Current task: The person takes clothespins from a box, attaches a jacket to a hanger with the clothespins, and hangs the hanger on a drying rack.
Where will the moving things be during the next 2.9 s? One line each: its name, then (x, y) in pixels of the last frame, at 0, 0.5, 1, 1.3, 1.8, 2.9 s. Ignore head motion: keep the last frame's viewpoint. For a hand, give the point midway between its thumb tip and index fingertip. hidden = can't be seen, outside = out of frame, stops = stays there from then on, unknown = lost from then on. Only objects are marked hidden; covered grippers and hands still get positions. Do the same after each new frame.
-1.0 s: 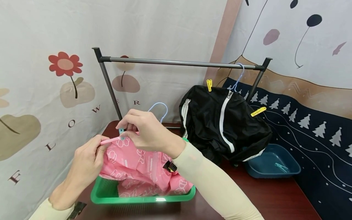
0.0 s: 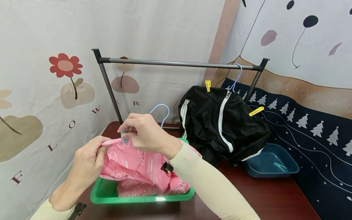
pink patterned jacket: (143, 166) (144, 166) (144, 167) (145, 165) (149, 162) (149, 163)
light blue clothes hanger: (163, 120) (163, 121) (161, 121) (160, 120) (158, 123) (156, 123)
light blue clothespin: (124, 138) (122, 133) (121, 135) (119, 136) stops
right hand: (116, 133) (114, 132) (125, 138) (141, 140) (176, 137) (248, 126)

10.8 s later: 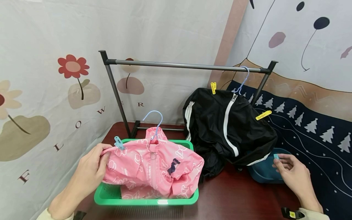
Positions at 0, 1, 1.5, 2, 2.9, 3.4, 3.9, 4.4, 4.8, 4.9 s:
light blue clothespin: (277, 158) (281, 153) (278, 152) (270, 151) (246, 149) (238, 147) (228, 145) (217, 146) (206, 147) (205, 147)
right hand: (272, 157) (276, 153) (274, 152) (266, 153) (245, 151) (237, 147) (226, 146) (215, 146) (204, 147) (202, 147)

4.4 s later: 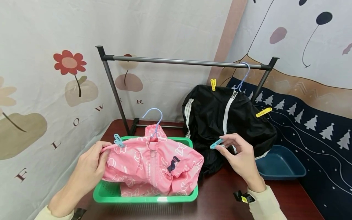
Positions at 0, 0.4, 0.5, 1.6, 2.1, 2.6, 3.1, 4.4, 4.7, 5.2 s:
light blue clothespin: (217, 144) (206, 145) (204, 145) (193, 143) (191, 146) (188, 148) (186, 149) (187, 148) (188, 148) (187, 145)
right hand: (215, 144) (204, 145) (202, 145) (192, 144) (191, 146) (188, 148) (186, 149) (183, 148) (183, 152) (178, 157)

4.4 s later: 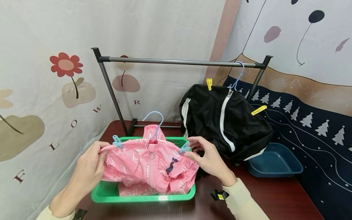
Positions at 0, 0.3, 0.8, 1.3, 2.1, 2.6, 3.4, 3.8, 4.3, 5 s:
pink patterned jacket: (150, 164) (150, 164) (149, 163) (149, 162) (149, 157) (152, 152) (161, 143) (170, 140) (177, 138) (181, 139)
light blue clothes hanger: (158, 126) (158, 126) (155, 124) (154, 122) (156, 115) (164, 106) (180, 90) (187, 86) (193, 83) (194, 87)
light blue clothespin: (117, 142) (117, 142) (114, 140) (115, 138) (117, 128) (125, 114) (141, 95) (152, 90) (160, 87) (162, 91)
light blue clothespin: (185, 148) (185, 148) (184, 145) (184, 143) (186, 139) (192, 133) (205, 123) (212, 117) (217, 114) (217, 118)
left hand: (104, 150) (104, 149) (101, 147) (101, 145) (94, 136) (97, 140) (117, 147) (120, 151) (138, 156) (169, 169)
right hand: (181, 147) (180, 151) (176, 156) (178, 154) (181, 150) (185, 144) (197, 134) (204, 128) (209, 124) (209, 128)

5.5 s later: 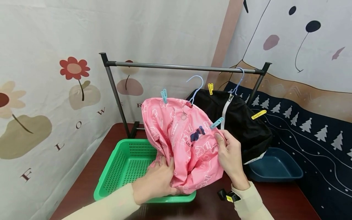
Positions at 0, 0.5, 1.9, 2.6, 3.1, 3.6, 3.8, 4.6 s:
pink patterned jacket: (185, 142) (185, 139) (188, 123) (207, 118) (212, 123) (211, 128) (211, 129) (210, 132)
light blue clothes hanger: (196, 92) (197, 95) (209, 82) (222, 77) (217, 82) (214, 85) (220, 84) (217, 86)
light blue clothespin: (164, 96) (165, 97) (176, 82) (190, 79) (190, 87) stops
light blue clothespin: (217, 123) (218, 125) (229, 121) (245, 113) (241, 111) (237, 113) (241, 113) (240, 115)
left hand: (173, 174) (166, 170) (165, 121) (187, 121) (200, 130) (195, 137) (188, 135) (185, 141)
right hand: (210, 134) (210, 135) (222, 129) (238, 121) (236, 120) (234, 122) stops

